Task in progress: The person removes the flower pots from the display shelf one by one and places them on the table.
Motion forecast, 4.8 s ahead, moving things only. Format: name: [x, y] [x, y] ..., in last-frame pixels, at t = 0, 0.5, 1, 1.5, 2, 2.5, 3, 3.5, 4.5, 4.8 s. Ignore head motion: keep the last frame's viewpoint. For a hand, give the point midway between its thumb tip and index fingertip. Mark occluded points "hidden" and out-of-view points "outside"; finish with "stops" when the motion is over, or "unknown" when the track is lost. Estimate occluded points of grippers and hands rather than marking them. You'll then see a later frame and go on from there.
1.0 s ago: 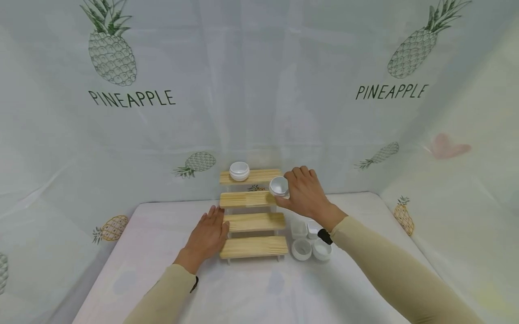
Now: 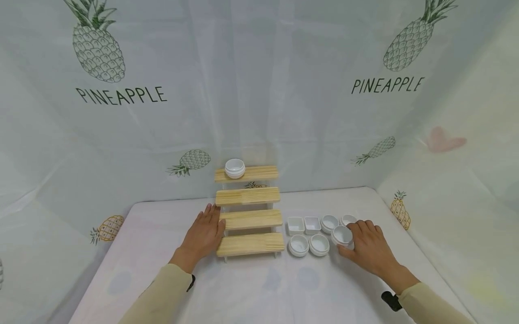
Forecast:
small round white pot: [235, 168] [235, 168] [235, 168] [235, 168] [235, 168] [235, 168] [235, 168] [233, 168] [250, 170] [262, 173]
right hand: [348, 241] [347, 249] [346, 248] [346, 248] [345, 243] [295, 193] [244, 173] [236, 168] [254, 173] [266, 176]

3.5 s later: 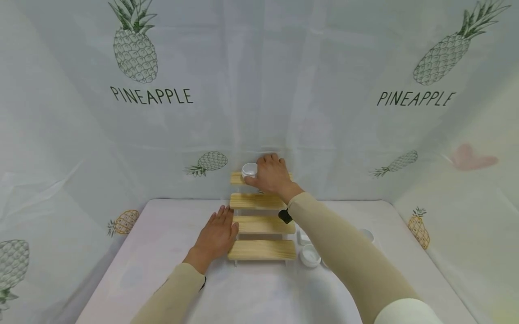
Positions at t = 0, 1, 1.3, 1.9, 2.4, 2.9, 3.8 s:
small round white pot: [250, 172] [266, 176] [279, 179] [313, 200] [366, 233] [379, 259] [375, 259]
right hand: [253, 172] [271, 179] [282, 182] [318, 203] [371, 238] [385, 264] [382, 264]

